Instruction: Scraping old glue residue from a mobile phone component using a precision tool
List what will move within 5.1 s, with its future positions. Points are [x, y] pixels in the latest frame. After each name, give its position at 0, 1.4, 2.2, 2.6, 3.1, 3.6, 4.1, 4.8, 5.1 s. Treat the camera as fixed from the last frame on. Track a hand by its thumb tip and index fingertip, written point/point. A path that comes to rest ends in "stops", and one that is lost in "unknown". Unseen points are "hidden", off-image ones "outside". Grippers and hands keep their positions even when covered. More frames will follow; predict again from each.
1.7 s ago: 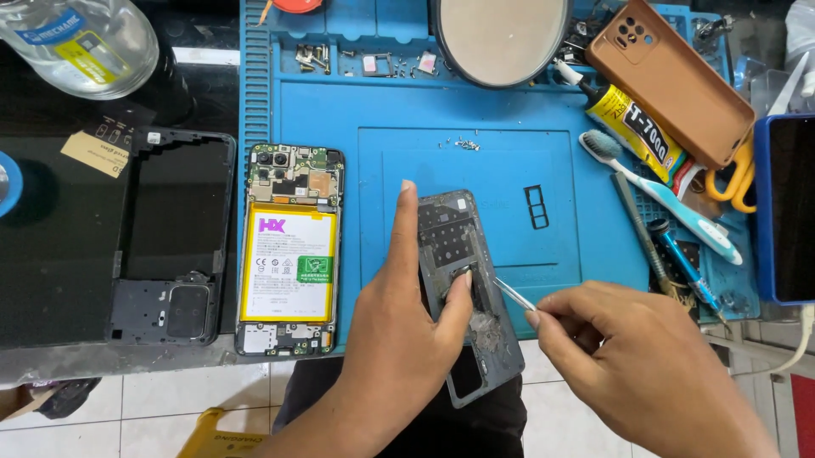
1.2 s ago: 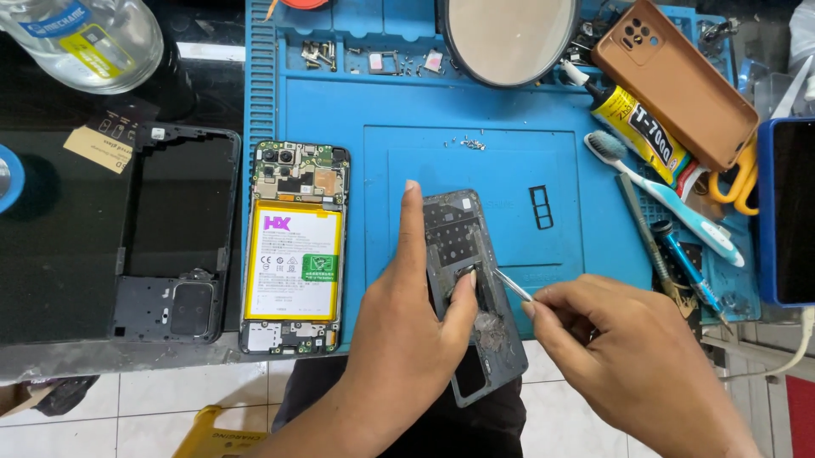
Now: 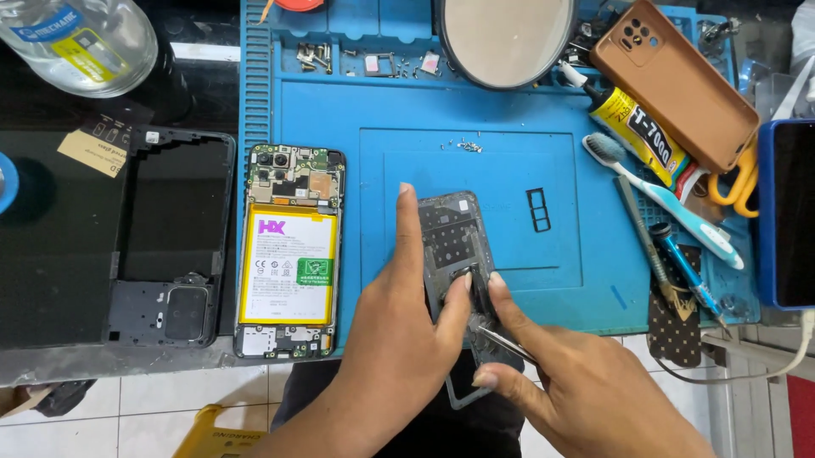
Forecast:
metal tweezers: [514, 347] [518, 305] [512, 294] [508, 288] [513, 298] [510, 292] [510, 291] [524, 289] [525, 307]
right hand: [487, 380]/[492, 280] [528, 325]/[527, 324] [512, 307]/[515, 322] [513, 303]/[519, 316] [523, 312]/[527, 318] [515, 304]/[522, 316] [508, 315]/[520, 315] [537, 312]/[527, 285] [537, 331]/[534, 323]

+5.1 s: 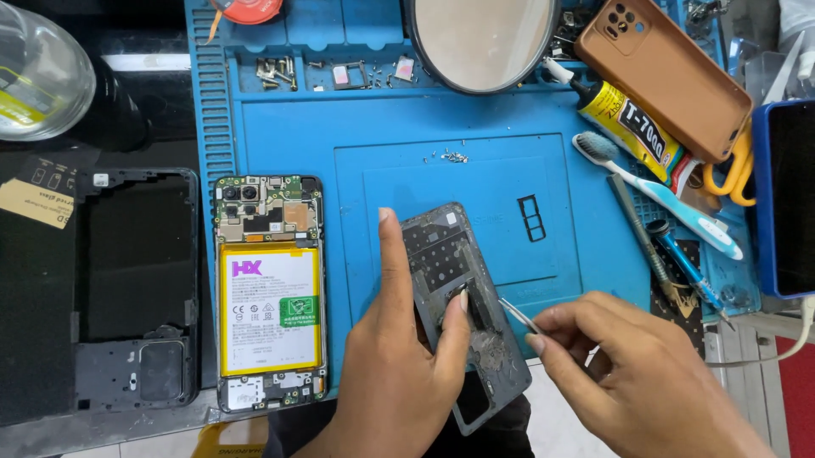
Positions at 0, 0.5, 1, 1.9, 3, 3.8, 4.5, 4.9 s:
metal tweezers: [525, 319] [517, 311] [511, 302] [527, 301] [536, 294] [536, 292] [542, 291] [530, 284]
left hand: [460, 306]/[382, 215] [459, 306]/[384, 217] [462, 305]/[385, 217] [462, 306]/[384, 217] [462, 305]/[383, 215] [473, 296]/[408, 204] [461, 287]/[410, 217] [460, 288]/[412, 220]
right hand: [539, 345]/[534, 335] [530, 330]/[526, 338] [521, 319]/[522, 324] [535, 318]/[532, 305] [552, 318]/[537, 285] [560, 309]/[557, 288] [553, 308]/[549, 289] [554, 297]/[547, 281]

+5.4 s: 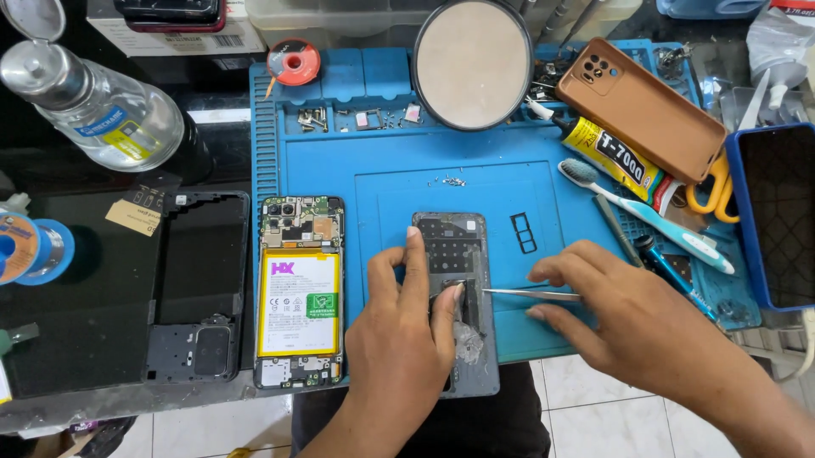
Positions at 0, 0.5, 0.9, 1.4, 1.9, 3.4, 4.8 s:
metal tweezers: [532, 294] [522, 289] [528, 291] [525, 291] [536, 296] [537, 294] [527, 258]
right hand: [542, 308]/[537, 286] [550, 305]/[538, 287] [542, 316]/[537, 289] [544, 306]/[541, 293] [541, 321]/[537, 297] [546, 316]/[543, 293] [543, 265]/[529, 249]

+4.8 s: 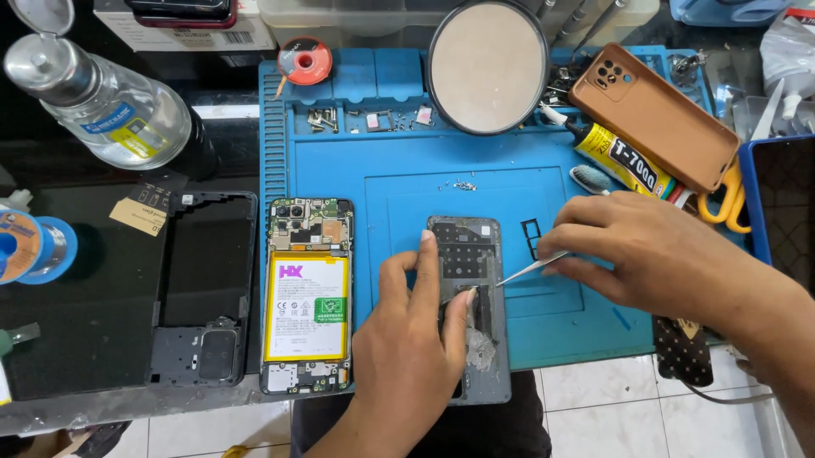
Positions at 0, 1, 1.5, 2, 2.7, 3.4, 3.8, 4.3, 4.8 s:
right hand: [553, 273]/[539, 256] [557, 275]/[551, 259] [554, 270]/[547, 258] [563, 272]/[551, 255] [564, 272]/[554, 260] [569, 288]/[557, 273] [567, 286]/[555, 267] [564, 285]/[558, 263] [560, 283]/[551, 260]

